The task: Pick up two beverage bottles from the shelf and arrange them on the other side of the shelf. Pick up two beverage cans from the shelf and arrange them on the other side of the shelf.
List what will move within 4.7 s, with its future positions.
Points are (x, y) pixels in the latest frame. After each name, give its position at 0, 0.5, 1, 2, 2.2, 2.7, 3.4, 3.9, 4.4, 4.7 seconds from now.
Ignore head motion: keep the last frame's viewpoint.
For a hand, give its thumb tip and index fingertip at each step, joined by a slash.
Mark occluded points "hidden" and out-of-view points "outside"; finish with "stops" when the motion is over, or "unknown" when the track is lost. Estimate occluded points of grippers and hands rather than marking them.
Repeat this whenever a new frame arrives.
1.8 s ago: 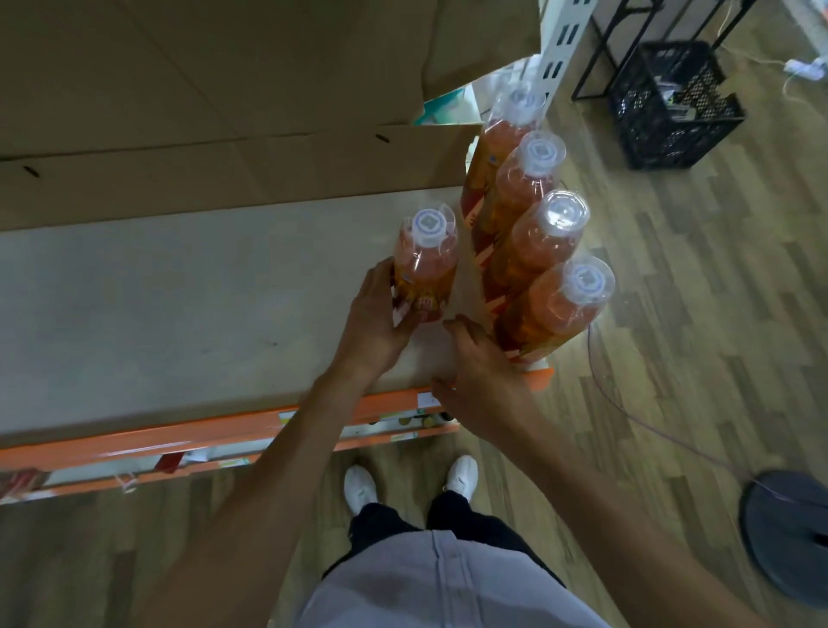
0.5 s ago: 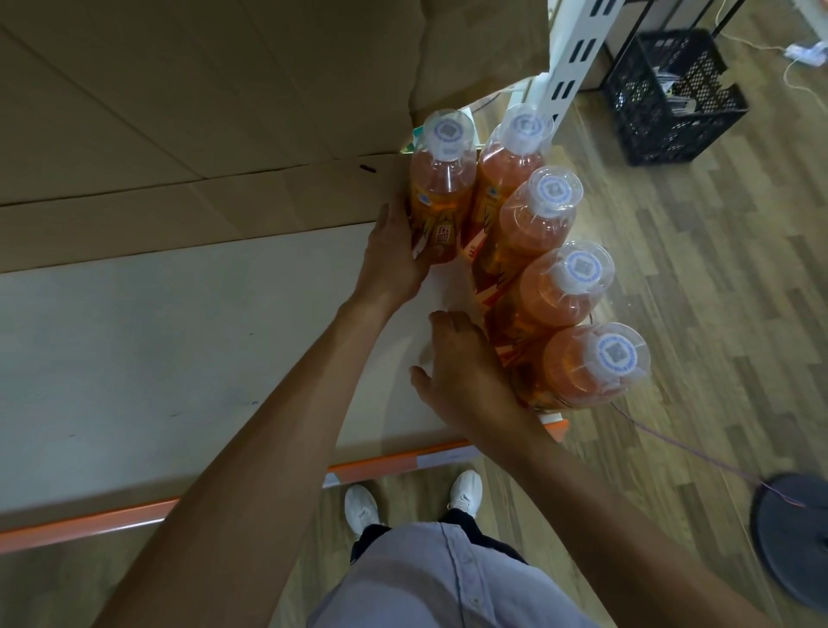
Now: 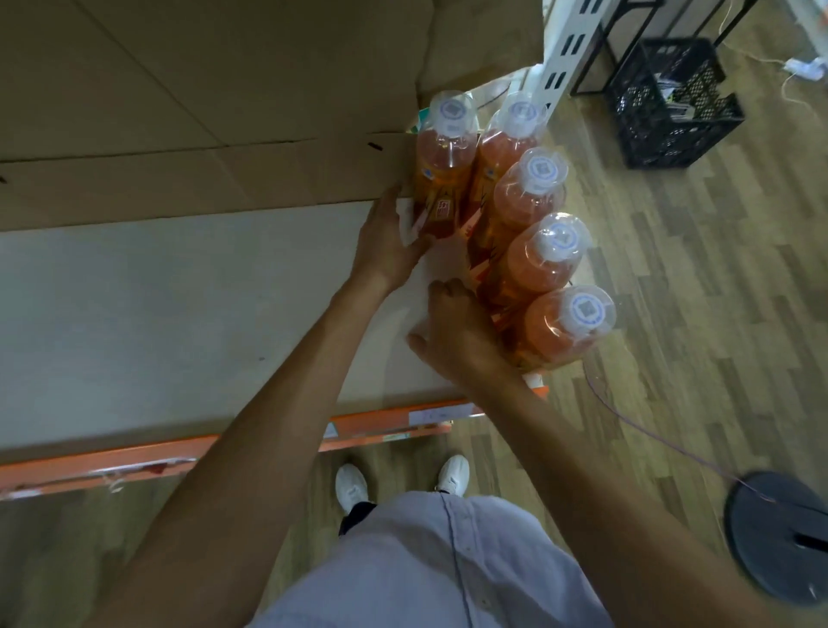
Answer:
left hand: (435, 239)/(399, 187) (388, 418)/(363, 364) (280, 525)/(247, 467) outside outside outside outside outside outside outside
right hand: (410, 330)/(430, 295) (409, 330)/(414, 308) (315, 473)/(305, 424) outside outside outside outside outside outside outside

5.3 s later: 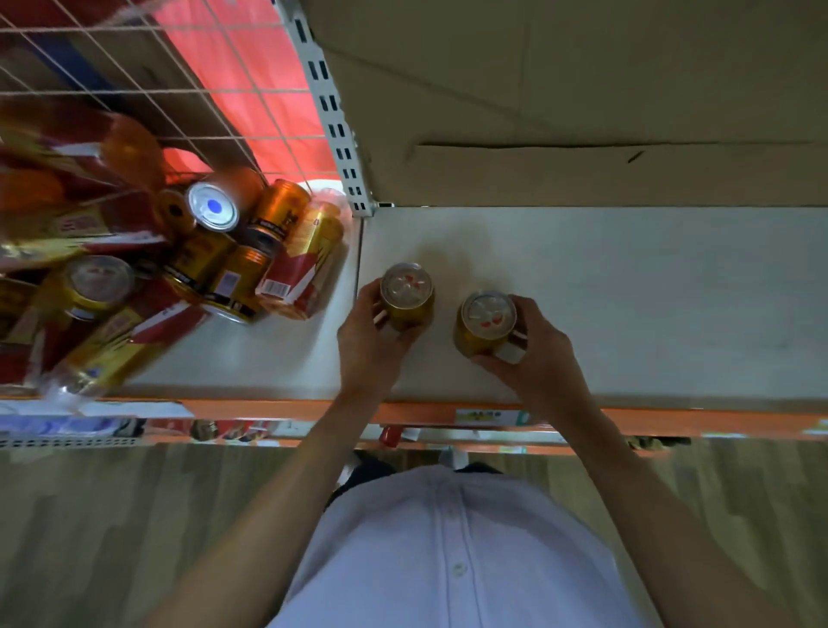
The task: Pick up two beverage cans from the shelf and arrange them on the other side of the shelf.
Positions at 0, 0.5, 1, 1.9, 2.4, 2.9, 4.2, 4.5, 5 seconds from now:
gold beverage can: (408, 295) (386, 210) (382, 202) stops
gold beverage can: (484, 324) (445, 232) (432, 206) stops
gold beverage can: (238, 282) (238, 282) (238, 282) (238, 282) (247, 270) (261, 292) (275, 309) (326, 328) (372, 316)
orange drink bottle: (304, 256) (304, 256) (304, 256) (304, 256) (304, 260) (336, 322) (363, 316) (410, 314) (460, 301)
left hand: (426, 328)/(391, 281) (400, 241)/(369, 214) (383, 232)/(367, 207) (292, 330)/(256, 282) (245, 301)/(223, 282) (253, 322)/(225, 282) (266, 329)/(266, 312) (336, 339)/(331, 317) (395, 336)/(385, 304)
right hand: (470, 361)/(493, 304) (428, 267)/(461, 228) (411, 237)/(447, 197) (359, 313)/(387, 261) (240, 252)/(312, 249) (301, 343)/(338, 320) (326, 335)/(350, 310) (380, 337)/(400, 311) (433, 323)/(454, 295)

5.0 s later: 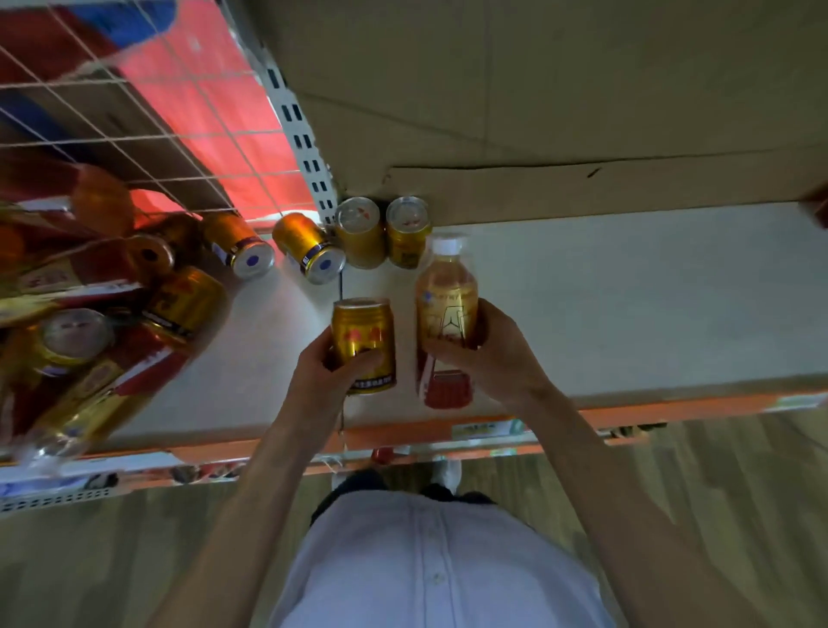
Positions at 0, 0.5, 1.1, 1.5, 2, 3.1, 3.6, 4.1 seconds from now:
gold beverage can: (364, 344) (368, 281) (364, 273) stops
orange drink bottle: (446, 321) (444, 322) (438, 311) (427, 321) (439, 345) (798, 364) outside outside
left hand: (390, 363)/(375, 332) (384, 312)/(346, 265) (376, 303)/(350, 258) (376, 306)/(349, 257) (355, 372)/(344, 310) (670, 482)/(656, 409) outside outside
right hand: (426, 348)/(442, 316) (427, 350)/(449, 315) (417, 335)/(448, 297) (417, 355)/(440, 310) (412, 388)/(446, 339) (727, 395)/(774, 365) outside outside

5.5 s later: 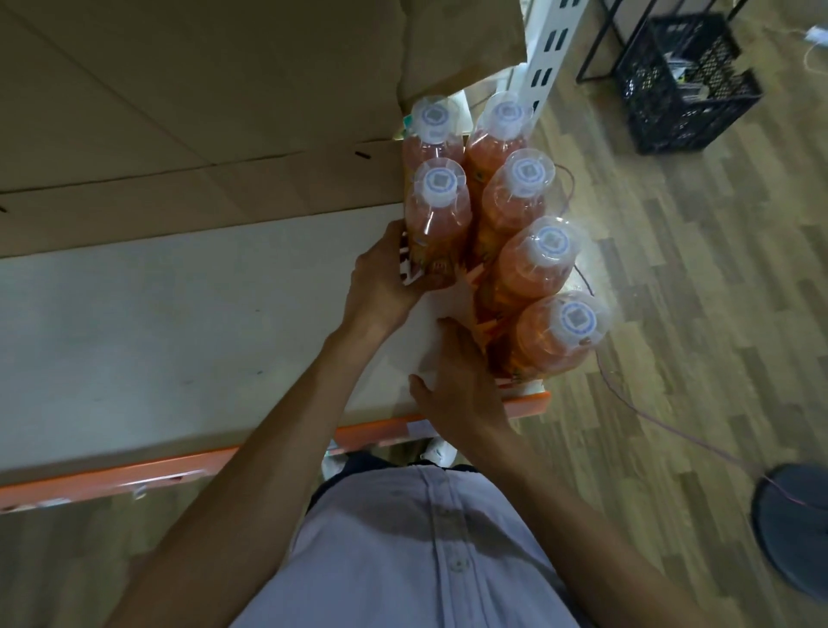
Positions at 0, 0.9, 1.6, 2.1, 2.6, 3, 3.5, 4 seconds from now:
orange drink bottle: (437, 223) (441, 225) (314, 373) hidden hidden hidden hidden hidden
left hand: (458, 275)/(420, 231) (456, 281)/(415, 244) outside/(63, 607) outside outside outside outside outside
right hand: (415, 372)/(444, 318) (419, 377)/(435, 331) (131, 602)/(132, 537) outside outside outside outside outside

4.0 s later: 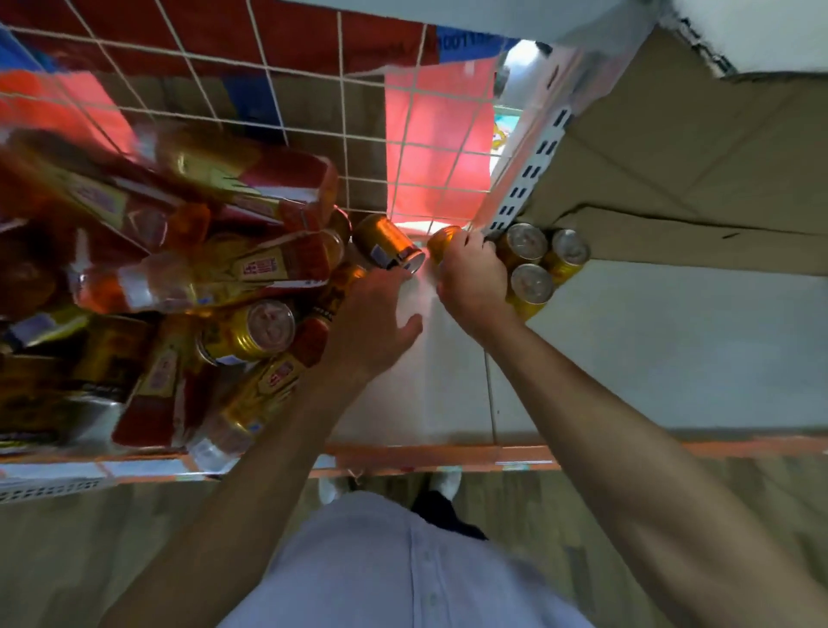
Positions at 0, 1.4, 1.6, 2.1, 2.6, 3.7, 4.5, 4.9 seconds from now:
gold beverage can: (446, 246) (493, 364) (499, 364) (504, 360) (567, 361) (576, 299) stops
gold beverage can: (388, 245) (457, 298) (459, 314) (433, 340) (499, 367) (520, 348) stops
left hand: (422, 315)/(409, 272) (470, 317)/(479, 300) (465, 338)/(465, 283) (457, 360)/(417, 313) (529, 403)/(498, 353) (544, 377)/(517, 329) (542, 372)/(513, 323) (539, 381)/(513, 325)
right hand: (452, 272)/(462, 243) (472, 382)/(508, 359) (476, 378)/(515, 352) (485, 371)/(517, 353) (545, 386)/(576, 339) (554, 326)/(580, 290) (554, 327)/(578, 300) (567, 392)/(580, 346)

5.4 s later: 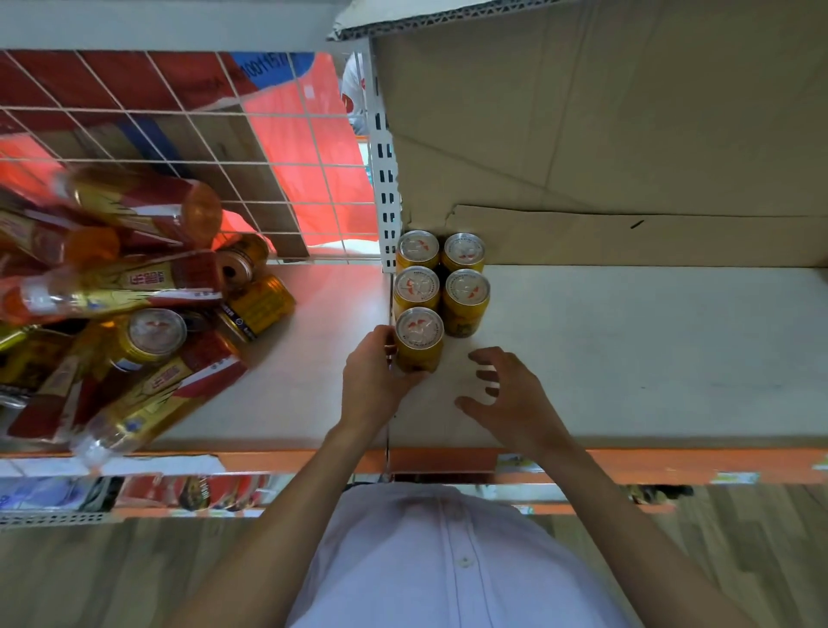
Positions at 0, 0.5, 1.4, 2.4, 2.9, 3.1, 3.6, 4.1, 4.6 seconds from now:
orange drink bottle: (162, 396) (162, 396) (162, 396) (175, 396) (176, 382) (228, 375) (242, 369) (244, 370) (359, 391)
gold beverage can: (256, 307) (256, 307) (256, 307) (256, 307) (256, 307) (256, 307) (334, 328) (328, 345) (460, 369)
left hand: (432, 371)/(401, 342) (435, 371)/(400, 344) (310, 418)/(285, 354) (155, 445)/(134, 388) (134, 420)/(114, 343) (201, 420)/(191, 344) (247, 420)/(224, 346) (254, 421)/(238, 356) (379, 452)/(354, 387)
right hand: (456, 400)/(470, 356) (446, 403)/(463, 357) (344, 399)/(350, 330) (182, 408)/(168, 365) (167, 427)/(195, 360) (201, 418)/(230, 361) (314, 351)/(352, 320) (299, 364)/(347, 338) (428, 394)/(483, 352)

